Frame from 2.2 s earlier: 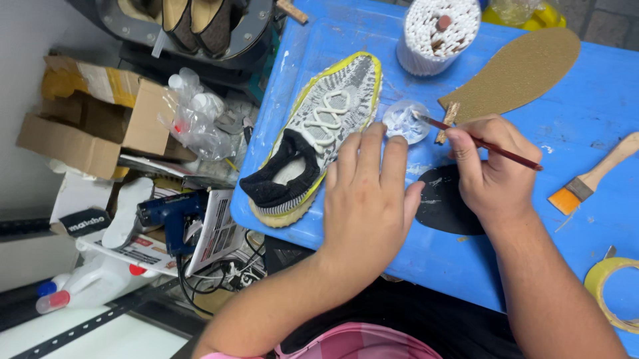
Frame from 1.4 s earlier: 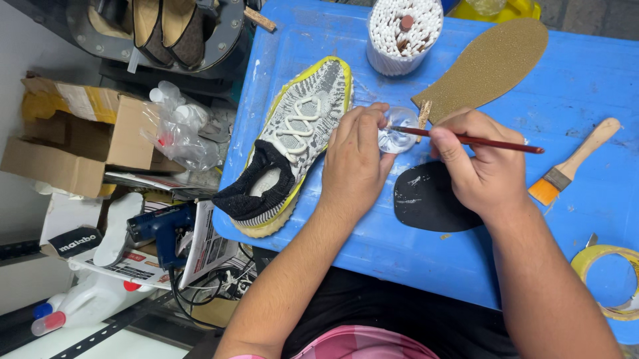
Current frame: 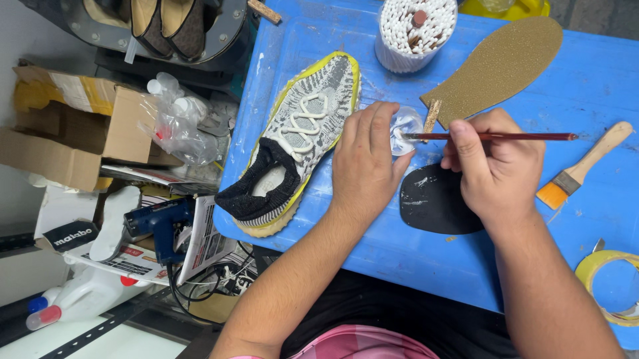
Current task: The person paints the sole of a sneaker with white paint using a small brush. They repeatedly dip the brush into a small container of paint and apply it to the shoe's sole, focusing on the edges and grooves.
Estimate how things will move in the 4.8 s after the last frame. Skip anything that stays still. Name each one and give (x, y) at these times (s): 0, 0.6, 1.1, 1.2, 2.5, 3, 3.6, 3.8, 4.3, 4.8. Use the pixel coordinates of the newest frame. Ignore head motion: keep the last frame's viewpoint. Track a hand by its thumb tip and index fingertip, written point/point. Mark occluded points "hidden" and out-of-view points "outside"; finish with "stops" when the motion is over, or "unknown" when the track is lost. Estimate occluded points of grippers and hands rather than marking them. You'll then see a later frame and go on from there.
grey and yellow knit sneaker: (293, 145) (293, 145) (293, 145) (293, 145) (293, 145) (300, 137) (285, 118) (285, 112) (288, 108) (285, 106)
thin red-handled paintbrush: (487, 137) (497, 125) (528, 138) (519, 141) (531, 103) (532, 108) (418, 157) (409, 155) (405, 158) (400, 163)
left hand: (412, 154)/(393, 102) (419, 161)/(394, 105) (418, 158)/(388, 105) (418, 158)/(391, 108) (380, 203)/(368, 167) (299, 182)/(273, 173) (263, 146)/(237, 147) (259, 143)/(232, 146) (276, 142)/(229, 150) (275, 140)/(235, 150)
right hand: (458, 122)/(460, 148) (473, 114)/(472, 131) (496, 120)/(495, 141) (488, 120)/(489, 141) (580, 90)/(545, 107) (603, 103)/(549, 129) (440, 149)/(419, 152) (430, 149)/(408, 149) (428, 155)/(403, 151) (418, 165)/(399, 154)

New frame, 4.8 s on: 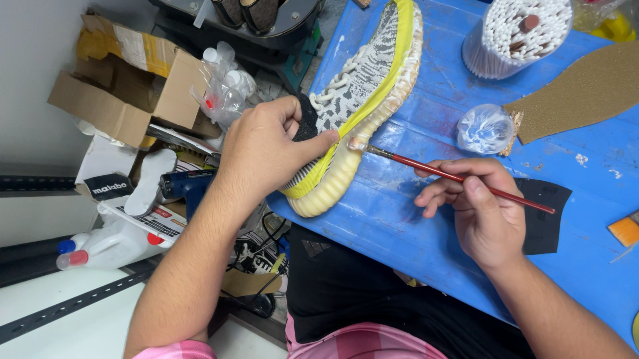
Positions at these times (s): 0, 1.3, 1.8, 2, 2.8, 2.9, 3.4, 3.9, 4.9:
grey and yellow knit sneaker: (353, 108) (351, 107) (355, 108) (355, 108) (355, 108) (356, 108) (356, 108) (357, 110) (321, 129)
thin red-handled paintbrush: (453, 177) (473, 188) (449, 198) (454, 204) (458, 215) (474, 221) (460, 240) (502, 227) (535, 153)
left hand: (336, 139)/(293, 144) (331, 140)/(286, 145) (336, 141)/(295, 143) (335, 140)/(292, 144) (337, 140)/(294, 141) (337, 140)/(296, 141) (338, 141)/(297, 139) (339, 141)/(299, 139) (444, 174)/(432, 83)
right hand: (473, 181)/(453, 169) (481, 187)/(462, 175) (458, 203)/(439, 185) (453, 203)/(435, 190) (453, 212)/(438, 202) (468, 212)/(450, 201) (445, 230)/(436, 221) (499, 218)/(485, 208) (530, 137)/(514, 146)

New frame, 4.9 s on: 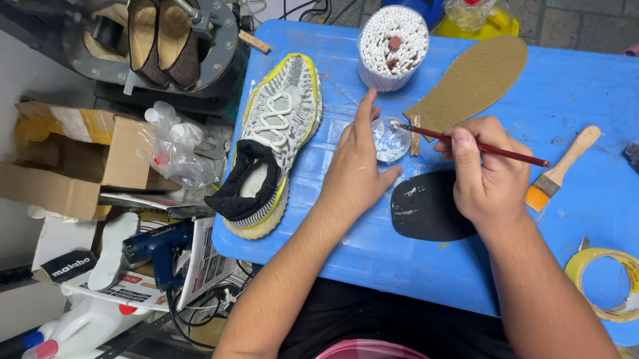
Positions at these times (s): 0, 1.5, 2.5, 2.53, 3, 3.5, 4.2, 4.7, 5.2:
grey and yellow knit sneaker: (270, 148) (270, 148) (270, 148) (270, 148) (270, 148) (282, 128) (288, 116) (288, 112) (283, 114)
thin red-handled paintbrush: (470, 144) (515, 143) (479, 131) (481, 130) (499, 119) (496, 126) (427, 164) (408, 169) (414, 168)
small clear plastic paint cup: (389, 140) (408, 141) (385, 136) (383, 136) (386, 110) stops
left hand: (400, 174)/(369, 92) (409, 164)/(401, 115) (399, 161)/(363, 104) (399, 160)/(360, 102) (400, 154)/(352, 95) (301, 172)/(264, 167) (285, 152)/(264, 169) (289, 154)/(265, 172) (282, 156)/(258, 176)
right hand: (462, 130)/(452, 139) (508, 127)/(489, 143) (495, 111)/(478, 125) (497, 111)/(479, 124) (522, 106)/(498, 116) (523, 113)/(495, 128) (447, 157)/(426, 162) (423, 163)/(403, 166) (421, 162)/(404, 164)

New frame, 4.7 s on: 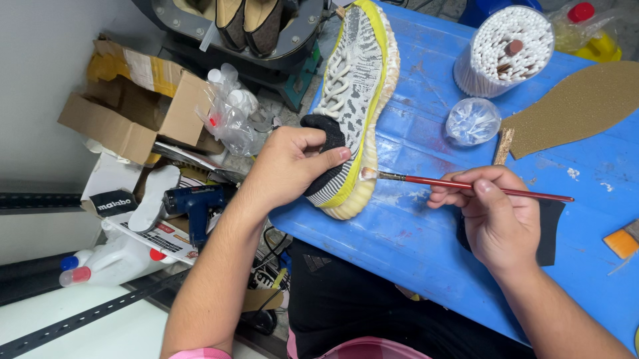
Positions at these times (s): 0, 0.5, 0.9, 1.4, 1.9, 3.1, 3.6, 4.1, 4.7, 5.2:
grey and yellow knit sneaker: (351, 112) (346, 113) (347, 113) (347, 113) (348, 111) (357, 111) (363, 106) (371, 117) (373, 118) (368, 114)
thin red-handled paintbrush: (467, 185) (478, 187) (477, 186) (469, 194) (493, 200) (487, 232) (528, 245) (522, 259) (513, 264) (473, 247)
left hand: (346, 155)/(318, 170) (339, 156)/(311, 173) (340, 157)/(310, 173) (341, 156)/(313, 173) (342, 155)/(312, 172) (352, 153)/(319, 168) (373, 163)/(328, 165) (378, 169)/(385, 106) (363, 201)/(402, 159) (375, 191)/(395, 147)
right hand: (485, 182)/(461, 182) (487, 182)/(467, 181) (485, 182)/(466, 180) (478, 191)/(459, 190) (492, 192)/(475, 198) (485, 223)/(468, 218) (534, 244)/(508, 226) (537, 266)/(520, 255) (517, 268)/(504, 256) (477, 248)/(467, 236)

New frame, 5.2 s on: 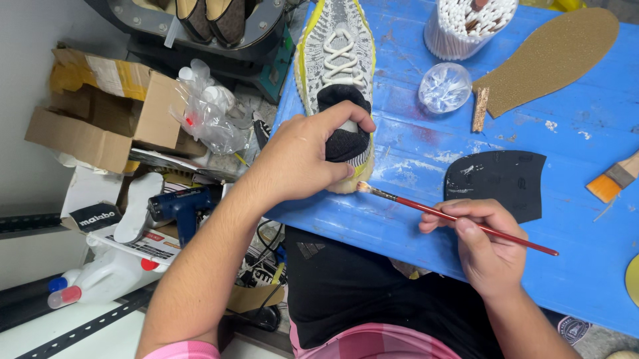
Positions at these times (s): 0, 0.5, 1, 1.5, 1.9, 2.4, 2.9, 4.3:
thin red-handled paintbrush: (458, 220) (464, 216) (465, 216) (497, 226) (494, 212) (469, 202) (471, 213) (487, 223)
left hand: (352, 172)/(367, 125) (353, 174)/(367, 128) (354, 174)/(367, 131) (365, 162)/(372, 119) (378, 142)/(375, 99) (375, 139)/(369, 97) (374, 140)/(367, 98) (359, 141)/(352, 104)
right hand: (463, 221)/(451, 210) (471, 216)/(457, 208) (467, 213)/(454, 206) (506, 224)/(490, 219) (516, 219)/(497, 211) (495, 212)/(475, 199) (488, 221)/(477, 210) (492, 224)/(486, 216)

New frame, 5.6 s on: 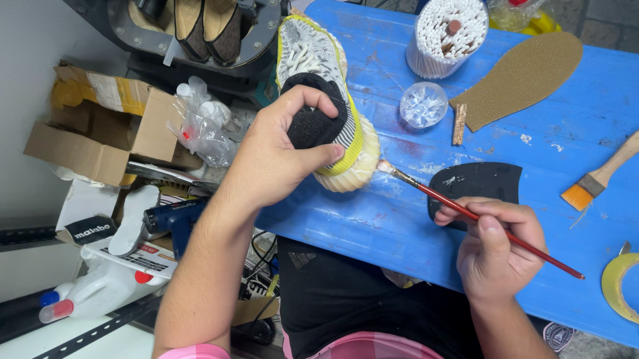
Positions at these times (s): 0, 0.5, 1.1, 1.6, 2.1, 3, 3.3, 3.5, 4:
grey and yellow knit sneaker: (323, 104) (315, 107) (319, 110) (311, 110) (304, 141) (315, 117) stops
thin red-handled paintbrush: (481, 220) (454, 197) (461, 209) (489, 210) (489, 138) (513, 162) (430, 210) (427, 203) (426, 190)
left hand: (342, 152)/(332, 120) (318, 162)/(307, 129) (320, 174)/(309, 145) (307, 185)/(299, 155) (299, 219)/(295, 200) (297, 156)/(255, 166) (305, 161)/(264, 169) stops
right hand: (489, 218)/(479, 213) (475, 201)/(457, 194) (471, 208)/(458, 206) (498, 209)/(486, 206) (477, 127)/(480, 134) (532, 158)/(525, 168) (432, 211)/(422, 202) (426, 205)/(417, 199) (430, 188)/(420, 187)

